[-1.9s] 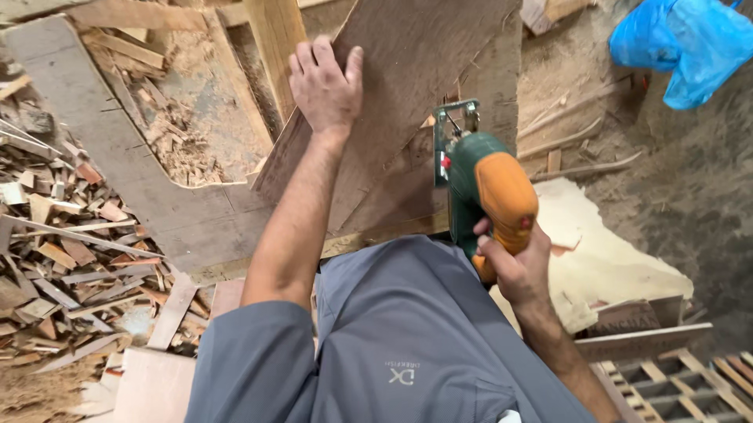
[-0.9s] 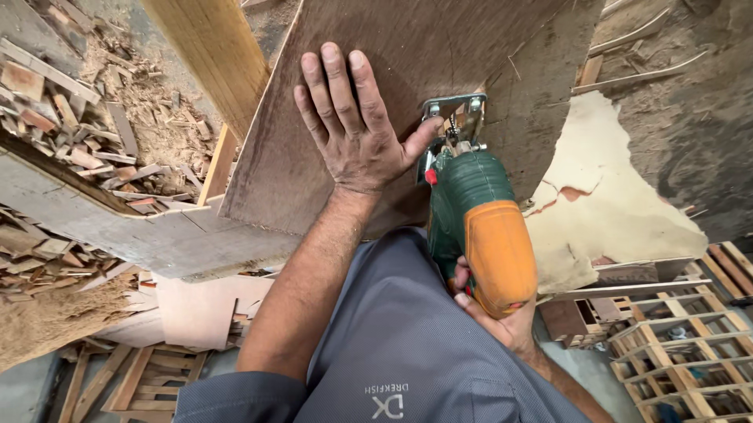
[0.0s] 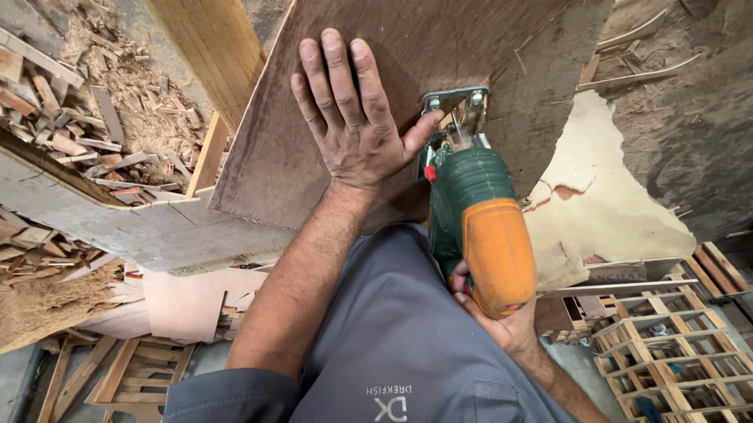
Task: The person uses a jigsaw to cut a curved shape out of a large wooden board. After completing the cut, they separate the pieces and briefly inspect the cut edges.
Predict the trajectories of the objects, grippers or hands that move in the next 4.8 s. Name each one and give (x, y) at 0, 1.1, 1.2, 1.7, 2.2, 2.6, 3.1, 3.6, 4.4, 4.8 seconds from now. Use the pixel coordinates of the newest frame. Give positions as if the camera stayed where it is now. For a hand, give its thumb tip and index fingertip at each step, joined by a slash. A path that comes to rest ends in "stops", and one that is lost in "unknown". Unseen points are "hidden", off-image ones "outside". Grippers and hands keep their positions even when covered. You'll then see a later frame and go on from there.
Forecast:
green and orange jigsaw: (475, 209) (484, 207) (484, 207) (484, 202) (484, 198) (484, 196) (486, 191) (487, 187) (493, 180) (494, 179)
brown plywood board with pointed corner: (376, 118) (374, 118) (375, 117) (376, 115) (377, 113) (377, 112) (377, 111) (375, 108) (372, 103) (368, 111)
right hand: (460, 296)/(465, 264) (469, 298)/(475, 266) (470, 298)/(474, 265) (470, 295)/(475, 262) (470, 293)/(473, 262) (471, 292)/(472, 261) (471, 290)/(473, 257) (472, 287)/(473, 255) (477, 281)/(479, 254) (478, 280)/(479, 253)

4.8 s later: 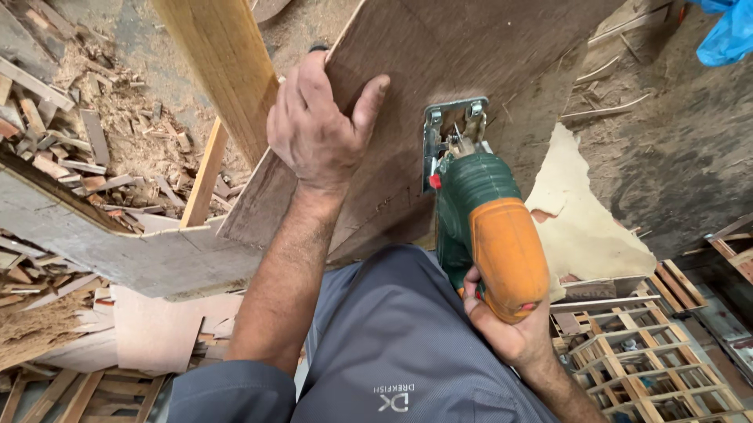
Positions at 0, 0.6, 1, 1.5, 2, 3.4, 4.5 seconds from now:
green and orange jigsaw: (484, 210) (488, 207) (490, 204) (495, 200) (500, 196) (507, 187) (513, 184)
right hand: (472, 301)/(473, 277) (478, 301)/(476, 274) (482, 298)/(478, 271) (487, 296)/(486, 265) (495, 294)/(491, 263) (504, 277)/(502, 251) (513, 287)/(507, 259)

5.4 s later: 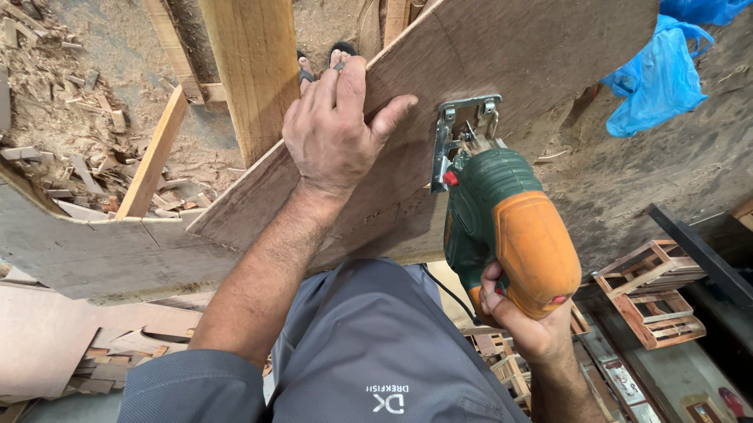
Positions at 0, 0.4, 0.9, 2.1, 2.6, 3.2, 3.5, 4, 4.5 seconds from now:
green and orange jigsaw: (502, 204) (503, 204) (507, 200) (518, 191) stops
left hand: (413, 101)/(357, 62) (414, 103)/(359, 64) (415, 103)/(359, 62) (420, 102)/(363, 61) (422, 105)/(365, 63) (422, 106)/(365, 69) (423, 108)/(366, 70) (422, 111)/(367, 72) (420, 116)/(366, 76)
right hand: (497, 299)/(493, 274) (499, 300)/(495, 274) (502, 297)/(498, 277) (514, 289)/(511, 268) (515, 290)/(514, 266) stops

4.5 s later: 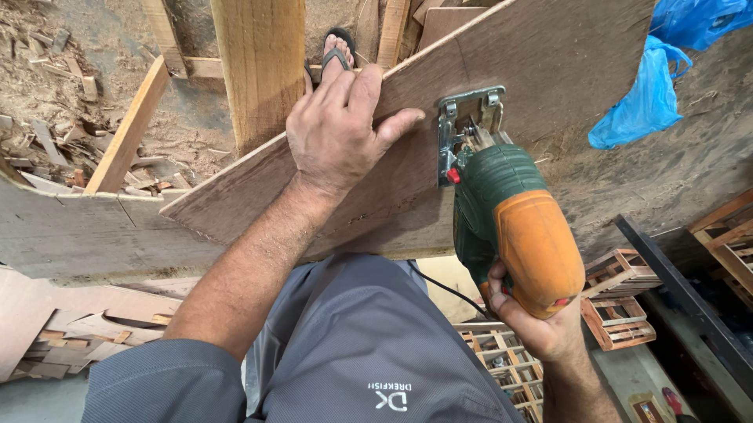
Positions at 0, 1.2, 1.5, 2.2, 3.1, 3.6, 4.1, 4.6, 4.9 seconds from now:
left hand: (422, 120)/(373, 76) (424, 130)/(378, 81) (424, 129)/(378, 78) (425, 133)/(381, 82) (424, 134)/(380, 81) (424, 139)/(382, 85) (423, 141)/(382, 87) stops
right hand: (499, 299)/(497, 270) (506, 302)/(502, 281) (508, 302)/(503, 282) (510, 302)/(505, 282) (513, 302)/(506, 285) (513, 302)/(507, 282) (515, 304)/(509, 281) stops

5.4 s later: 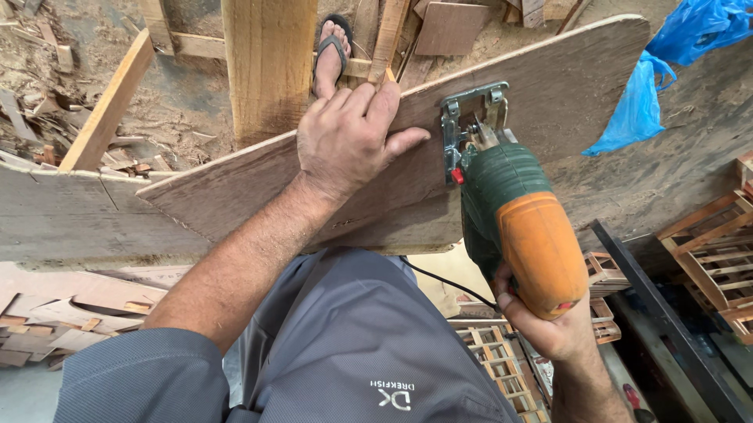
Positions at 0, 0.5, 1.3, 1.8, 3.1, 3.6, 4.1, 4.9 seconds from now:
green and orange jigsaw: (511, 201) (509, 199) (510, 199) (510, 198) (512, 199) (513, 200) (515, 196) (558, 243)
brown plywood board with pointed corner: (347, 182) (345, 181) (344, 183) (344, 183) (342, 188) (342, 189) (339, 190) (320, 180)
left hand: (427, 140)/(387, 87) (428, 139)/(389, 83) (425, 145)/(389, 95) (427, 147)/(390, 97) (427, 155)/(396, 108) (427, 160)/(397, 115) (427, 160)/(398, 114) (405, 146)/(386, 106)
right hand: (509, 301)/(503, 281) (508, 301)/(502, 281) (508, 301)/(504, 280) (508, 302)/(504, 281) (511, 302)/(507, 283) (511, 301)/(506, 279) (512, 299)/(507, 278) (539, 344)/(547, 276)

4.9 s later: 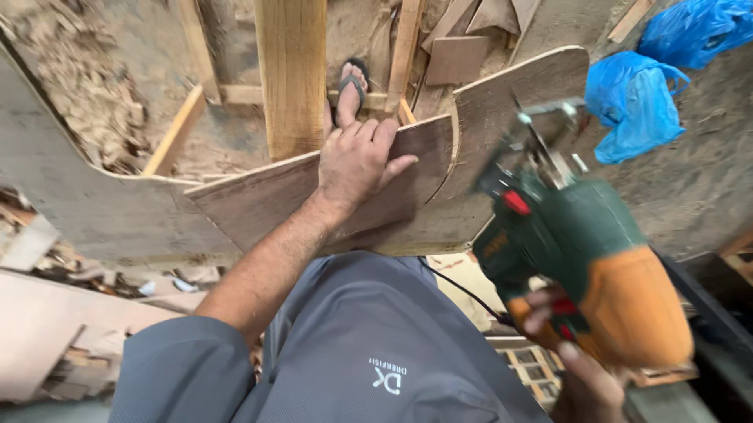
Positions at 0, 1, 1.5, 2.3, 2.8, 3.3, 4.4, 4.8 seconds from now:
green and orange jigsaw: (571, 241) (469, 238) (433, 235) (441, 259) stops
brown plywood board with pointed corner: (329, 194) (356, 240) outside outside outside (303, 302) outside outside
rounded brown plywood piece: (512, 118) (512, 118) (487, 143) (387, 314) (433, 345) (410, 326) (408, 303) (406, 308)
left hand: (412, 162)/(391, 127) (368, 150)/(358, 114) (451, 62)/(435, 42) (265, 218)/(265, 211) (393, 236)/(399, 230) (272, 208)/(231, 164) (365, 372)/(347, 371) (390, 365)/(373, 363)
right hand: (564, 350)/(567, 279) (424, 273)/(447, 260) (371, 244)/(400, 231) (396, 263)/(404, 228) (410, 329)/(414, 318) (394, 335)/(390, 336) (397, 310)/(399, 311) (394, 314)/(396, 314)

